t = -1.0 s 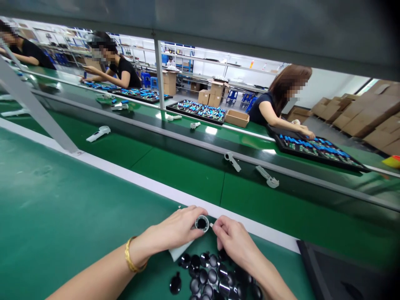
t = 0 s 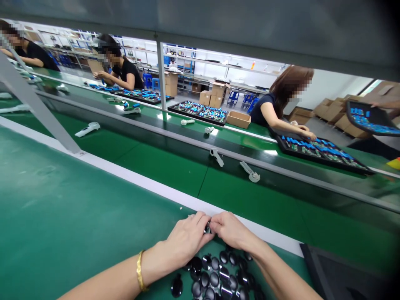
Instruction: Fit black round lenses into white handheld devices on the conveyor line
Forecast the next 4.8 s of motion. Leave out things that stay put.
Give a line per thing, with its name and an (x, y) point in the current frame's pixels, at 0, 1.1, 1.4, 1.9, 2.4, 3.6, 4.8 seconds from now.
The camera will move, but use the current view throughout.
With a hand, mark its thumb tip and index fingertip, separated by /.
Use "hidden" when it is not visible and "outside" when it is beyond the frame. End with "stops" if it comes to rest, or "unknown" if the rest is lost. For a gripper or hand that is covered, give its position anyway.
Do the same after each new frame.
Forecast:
white handheld device: (196, 229) (188, 224) (175, 169) (74, 127) stops
white handheld device: (217, 157) (217, 157) (217, 157) (186, 142) (199, 176) (197, 227) (204, 228)
thin metal pry tool: hidden (228, 230) (231, 221) hidden hidden (217, 229) (213, 240)
left hand: (210, 236)/(210, 226) (193, 236)/(219, 228) (175, 175)/(183, 163) (192, 148)/(188, 143) (179, 179)/(188, 178) (205, 236)/(213, 220) (202, 238)/(216, 225)
right hand: (213, 226)/(218, 235) (232, 227)/(231, 247) (232, 222)/(225, 232) unknown

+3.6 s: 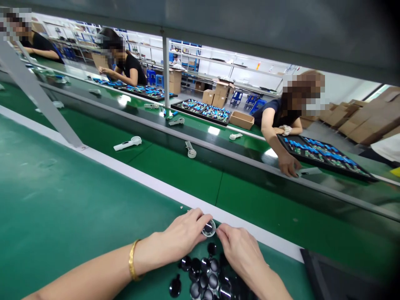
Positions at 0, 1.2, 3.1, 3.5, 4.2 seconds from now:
white handheld device: (200, 228) (206, 229) (101, 129) stops
white handheld device: (190, 149) (190, 149) (180, 238) (193, 222) (196, 224)
thin metal pry tool: (217, 230) (214, 241) hidden (207, 221) hidden
left hand: (205, 236)/(214, 221) (202, 238)/(217, 225) (202, 233)/(205, 214) (195, 232)/(203, 217) (202, 235)/(207, 218)
right hand: (222, 229)/(222, 240) (217, 243)/(223, 260) unknown

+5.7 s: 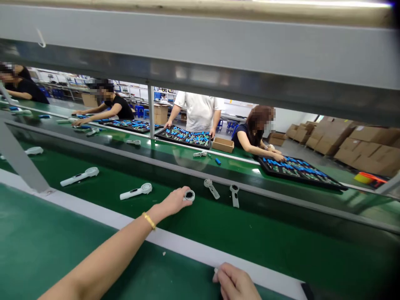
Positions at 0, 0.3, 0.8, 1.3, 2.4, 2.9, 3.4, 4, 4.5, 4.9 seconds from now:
white handheld device: (184, 197) (180, 273) (177, 275) (180, 276) (145, 213) (89, 189) stops
white handheld device: (211, 188) (211, 188) (211, 188) (211, 188) (211, 188) (161, 173) (159, 229) (158, 219) (127, 203) (127, 203)
white handheld device: (234, 195) (234, 195) (234, 195) (234, 195) (234, 195) (234, 195) (234, 195) (234, 195) (158, 173) (170, 192)
thin metal pry tool: (216, 272) (202, 271) hidden hidden (205, 286) (204, 281) (203, 276) (206, 271) (205, 270) (203, 269)
left hand: (190, 203)/(191, 194) (187, 287)/(197, 257) (194, 285)/(197, 262) (199, 285)/(200, 264) (157, 215)/(161, 200) (173, 178)/(170, 173) (165, 222)/(172, 214) (168, 221)/(169, 213) (164, 177)/(162, 172) (163, 201)/(169, 185)
right hand: (215, 268)/(214, 285) (205, 266)/(207, 286) (206, 265)/(205, 276) (203, 271)/(207, 285) (204, 286)/(204, 298) unknown

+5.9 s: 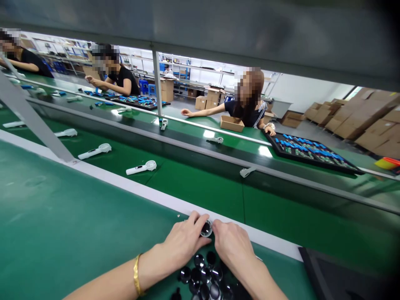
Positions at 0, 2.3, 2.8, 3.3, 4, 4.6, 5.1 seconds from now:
white handheld device: (199, 229) (71, 133) stops
white handheld device: (247, 172) (212, 164) (183, 187) (191, 216) (197, 225) (198, 224) (200, 223)
left hand: (206, 239)/(209, 218) (207, 166)/(204, 162) (178, 178)/(177, 172) (192, 227)/(199, 205) (205, 240)/(209, 217) (204, 237)/(209, 221) (202, 233)/(208, 220)

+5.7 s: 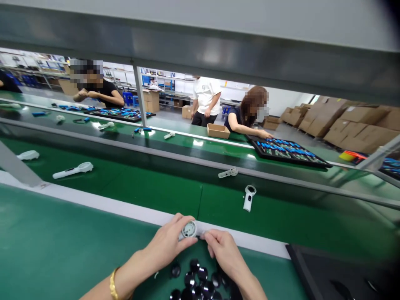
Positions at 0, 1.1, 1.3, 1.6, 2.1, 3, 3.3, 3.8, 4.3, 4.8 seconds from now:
white handheld device: (183, 231) (136, 182) stops
white handheld device: (228, 172) (213, 172) (198, 202) (173, 221) (168, 230) (174, 232) (173, 234) (169, 239) (171, 238) (173, 237)
thin metal pry tool: (203, 236) (222, 215) (219, 217) (200, 219) (194, 224) (197, 229) (197, 230) (198, 234) (197, 231) (198, 230)
left hand: (192, 236)/(194, 219) (210, 174)/(208, 168) (193, 200)/(194, 189) (179, 215)/(182, 212) (177, 239)/(188, 217) (192, 244)/(194, 227) stops
right hand: (207, 231)/(212, 252) (224, 216)/(215, 223) (221, 218)/(214, 226) (204, 220)/(204, 234) (198, 222)/(197, 232) (200, 233)/(200, 241) (200, 234)/(201, 242) (199, 234)/(202, 243) (201, 235)/(203, 245) (204, 233)/(203, 243)

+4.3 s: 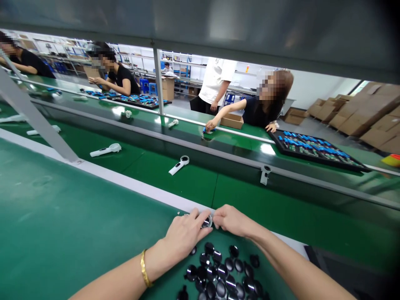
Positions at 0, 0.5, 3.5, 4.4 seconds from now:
white handheld device: (198, 221) (201, 221) (126, 152) (126, 152)
white handheld device: (179, 165) (179, 165) (178, 194) (199, 225)
thin metal pry tool: (212, 217) (213, 217) (216, 227) (213, 220)
left hand: (208, 230)/(209, 215) (208, 228)/(209, 214) (178, 198)/(187, 182) (210, 237)/(210, 219)

